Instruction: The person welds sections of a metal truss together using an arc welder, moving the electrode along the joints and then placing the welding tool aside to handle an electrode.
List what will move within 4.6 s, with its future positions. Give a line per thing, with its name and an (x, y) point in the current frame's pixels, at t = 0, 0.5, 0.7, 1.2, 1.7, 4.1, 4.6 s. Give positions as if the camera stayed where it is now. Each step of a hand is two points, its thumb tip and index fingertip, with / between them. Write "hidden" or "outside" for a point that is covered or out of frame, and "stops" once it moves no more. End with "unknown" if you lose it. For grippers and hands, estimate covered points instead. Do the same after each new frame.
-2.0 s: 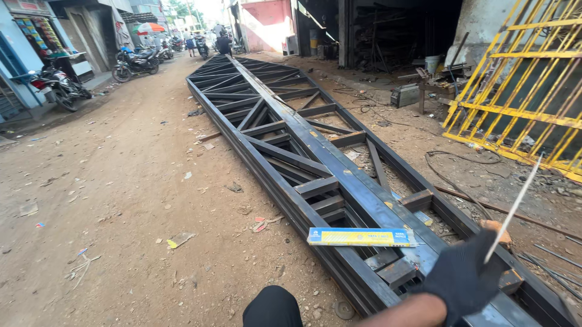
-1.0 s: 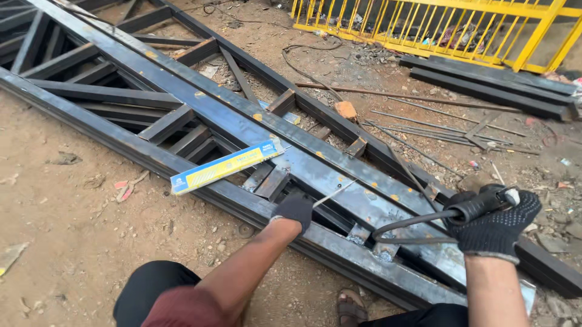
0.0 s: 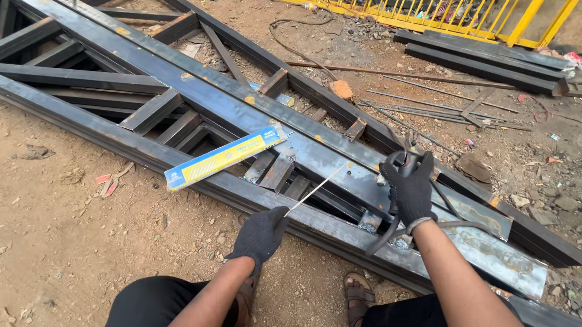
thin welding electrode rod: (314, 192) (299, 108) (293, 72) (314, 131) (334, 184) (371, 84) (336, 186)
black electrode holder with cable: (406, 168) (441, 166) (459, 170) (464, 173) (461, 177) hidden (450, 174)
left hand: (286, 218)/(287, 210) (289, 163)/(289, 149) (284, 164)/(286, 150) (291, 169)/(291, 166) (313, 203)/(318, 194) (320, 187)/(324, 161) (309, 215)/(308, 214)
right hand: (384, 165)/(430, 153) (445, 147)/(462, 144) (474, 148)/(464, 151) (489, 147)/(467, 153) (490, 146)/(470, 159) (476, 144)/(457, 156) (477, 151)/(458, 163)

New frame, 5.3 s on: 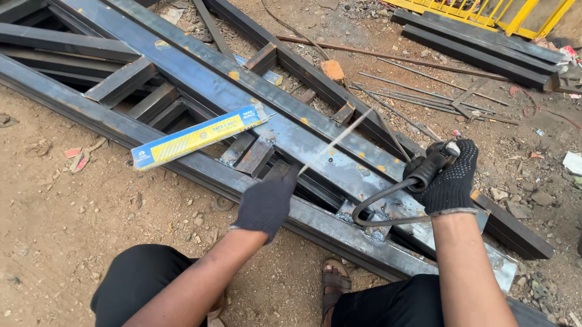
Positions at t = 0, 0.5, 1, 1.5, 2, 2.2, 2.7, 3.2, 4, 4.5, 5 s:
thin welding electrode rod: (334, 144) (311, 175) (312, 89) (328, 156) (300, 183) (281, 191) (213, 180) (277, 216) (323, 199) (318, 203) (316, 201)
black electrode holder with cable: (432, 164) (433, 166) (434, 165) (430, 164) (435, 162) (429, 163) (410, 159) (416, 156) (456, 170) (476, 176) (475, 173)
left hand: (283, 201)/(285, 192) (290, 204)/(285, 202) (286, 181)/(284, 180) (291, 196)/(289, 193) (273, 213)/(275, 209) (231, 204)/(238, 200) (149, 188)/(153, 186) (261, 269)/(260, 265) (357, 209)/(364, 212) (346, 207)/(343, 205) (343, 205)/(343, 205)
right hand: (459, 140)/(442, 150) (462, 142)/(442, 151) (463, 142)/(441, 150) (460, 141)/(439, 150) (457, 139)/(442, 151) (452, 137)/(434, 148) (433, 132)/(414, 141) (441, 131)/(417, 139) (473, 149)/(452, 156) (502, 156)/(480, 160) (509, 143)/(489, 146)

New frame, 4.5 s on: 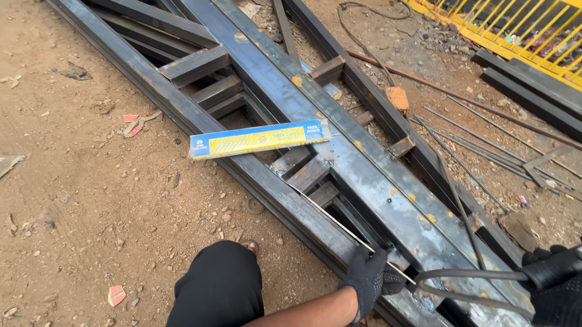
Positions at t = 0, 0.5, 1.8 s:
black electrode holder with cable: (557, 269) (556, 264) (510, 225)
left hand: (383, 251)/(379, 246) (380, 248)/(379, 247) (378, 238)/(378, 243)
right hand: outside/(565, 251) outside (492, 239)/(544, 225)

